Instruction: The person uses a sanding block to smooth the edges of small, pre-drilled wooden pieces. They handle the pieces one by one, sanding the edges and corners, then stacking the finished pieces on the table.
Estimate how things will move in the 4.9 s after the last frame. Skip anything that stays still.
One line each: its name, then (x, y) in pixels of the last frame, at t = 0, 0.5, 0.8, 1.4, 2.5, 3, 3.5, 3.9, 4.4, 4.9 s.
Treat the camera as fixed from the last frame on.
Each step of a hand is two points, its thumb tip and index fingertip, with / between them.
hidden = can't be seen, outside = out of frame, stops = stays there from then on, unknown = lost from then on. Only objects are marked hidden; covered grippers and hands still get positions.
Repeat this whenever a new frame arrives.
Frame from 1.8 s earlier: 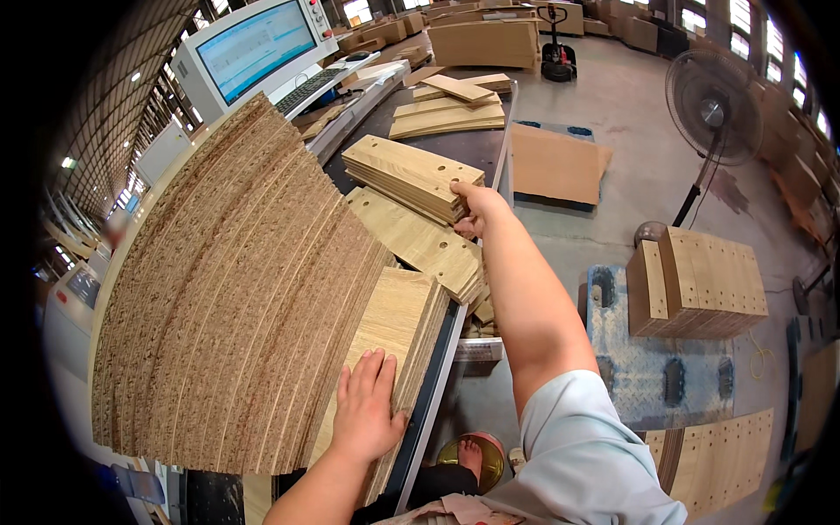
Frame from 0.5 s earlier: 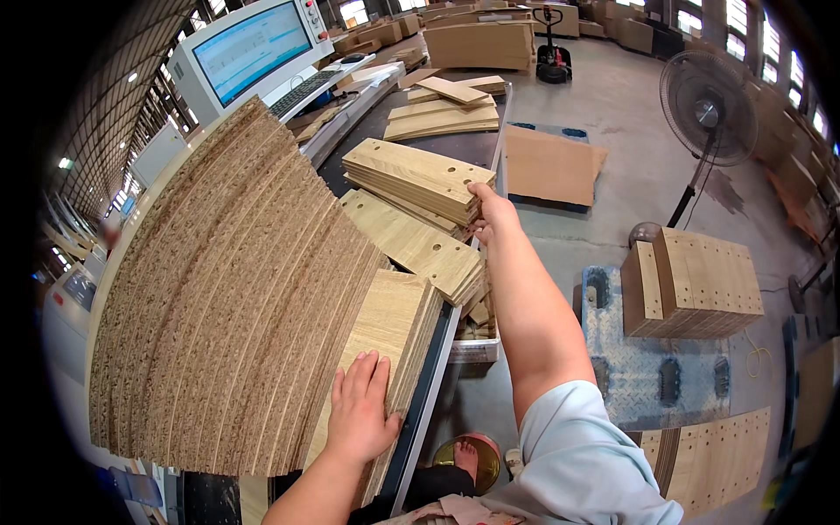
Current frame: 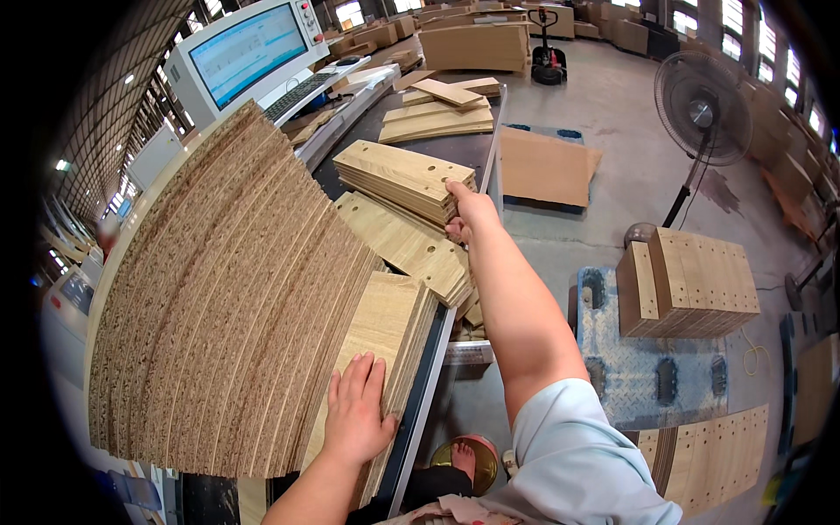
right hand: (446, 181)/(448, 197) (449, 188)/(458, 210) (475, 208)/(479, 225) (474, 224)/(473, 219) (453, 238)/(485, 189) (450, 232)/(488, 180) (443, 217)/(487, 169) (443, 214)/(486, 165) (462, 284)/(484, 281) (442, 274)/(491, 259)

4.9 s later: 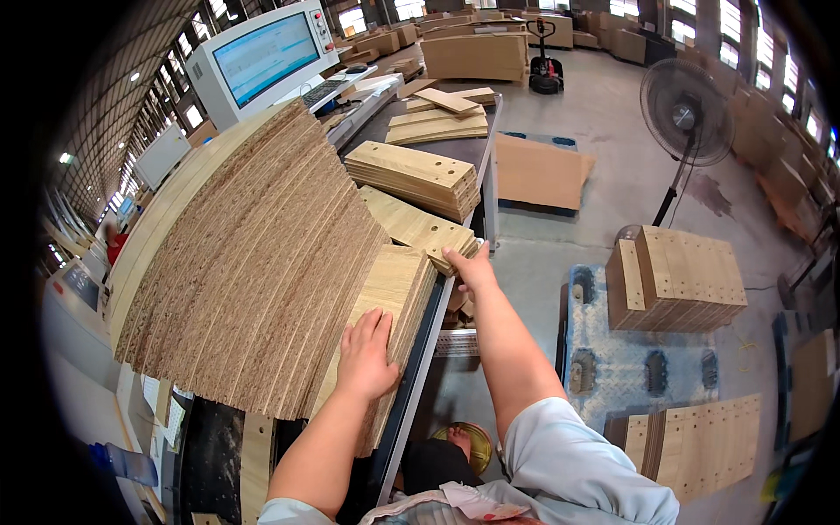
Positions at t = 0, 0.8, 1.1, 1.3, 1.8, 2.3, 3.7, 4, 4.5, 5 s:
thin stack of drilled wooden boards: (415, 227) (419, 226) (421, 225) (419, 224) (420, 225) (415, 224) (433, 241) stops
right hand: (441, 254)/(484, 245) (451, 275)/(488, 226) (449, 270)/(489, 225) (444, 265)/(482, 223) (447, 265)/(485, 226) (445, 267)/(471, 226) (466, 279)/(498, 239) (492, 428)/(487, 429) (388, 510)/(382, 516) outside

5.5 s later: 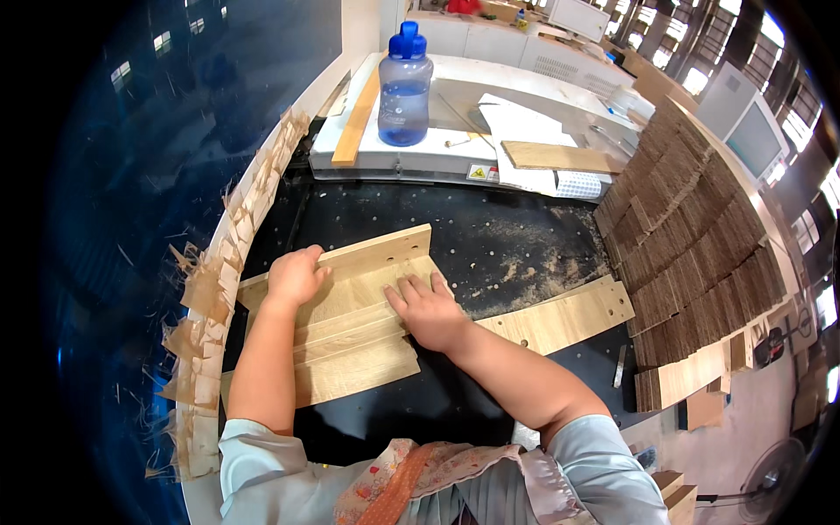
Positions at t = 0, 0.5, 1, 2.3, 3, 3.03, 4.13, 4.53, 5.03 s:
bundle of drilled wooden boards: (348, 291) (375, 291) (380, 289) (470, 274) (476, 280) stops
few plain wooden boards: (335, 374) (335, 374) (335, 374) (377, 210) (352, 195) (352, 195) (361, 189) stops
left hand: (326, 272)/(315, 263) (370, 287)/(371, 267) (359, 317)/(367, 286) (344, 266)/(336, 199) (335, 224)/(336, 196) (332, 223)/(327, 196) (314, 205)/(296, 197) (338, 191)/(328, 186) (343, 189)/(330, 189)
right hand: (407, 313)/(392, 286) (447, 275)/(429, 264) (436, 295)/(416, 275) (526, 276)/(518, 250) stops

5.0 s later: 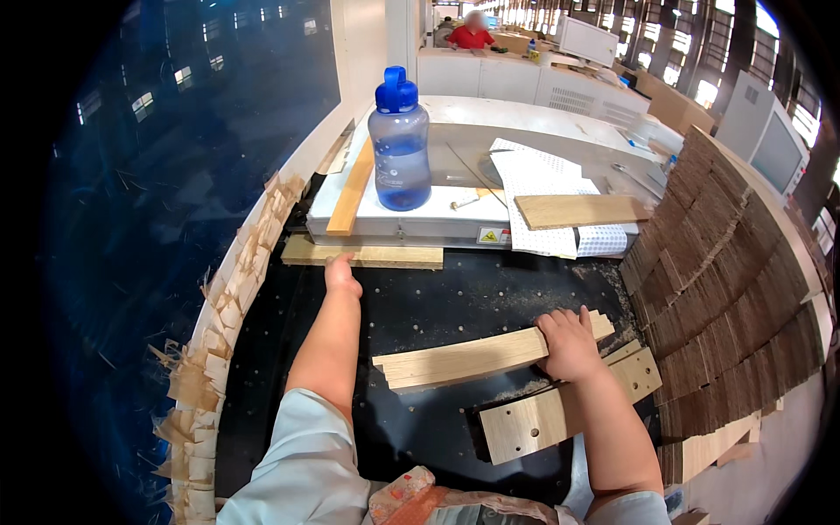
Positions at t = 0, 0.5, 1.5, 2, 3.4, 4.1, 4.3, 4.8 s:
bundle of drilled wooden boards: (488, 354) (498, 354) (489, 348) (462, 339) (470, 344) (465, 347) (461, 340) (439, 342)
few plain wooden boards: (364, 255) (367, 254) (325, 255) stops
left hand: (352, 252)/(340, 249) (359, 246)/(348, 246) (379, 253)/(366, 236) (425, 367)/(444, 316) (426, 349)/(453, 316) (422, 350)/(436, 333) (418, 343)/(423, 329) (387, 351)/(391, 333)
right hand: (544, 357)/(540, 326) (550, 360)/(547, 328) (547, 345)/(534, 324) (507, 341)/(491, 312) (495, 380)/(492, 376) (496, 380)/(490, 376) (494, 376)/(490, 372) (475, 374)/(473, 364)

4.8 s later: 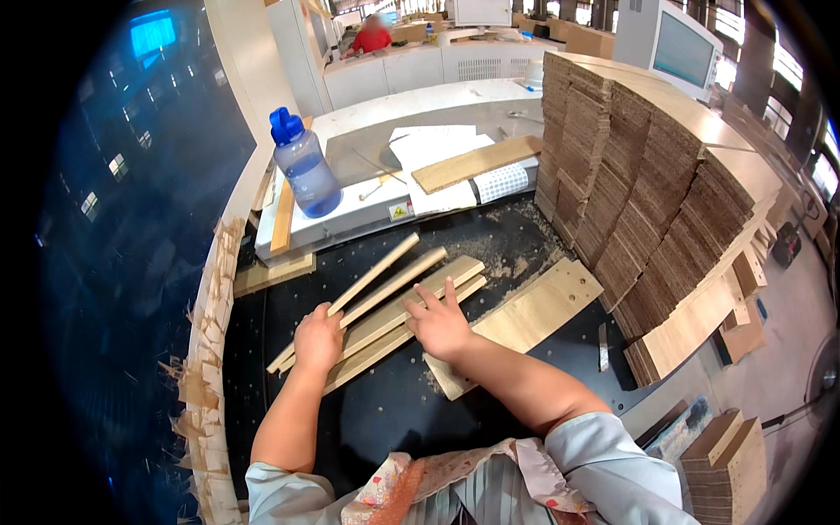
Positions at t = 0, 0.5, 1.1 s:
bundle of drilled wooden boards: (381, 312) (372, 323) (446, 437)
left hand: (343, 333)/(342, 318) (333, 346)/(330, 341) (404, 453)/(399, 443)
right hand: (418, 329)/(416, 323) (409, 335)/(407, 331) (494, 454)/(494, 450)

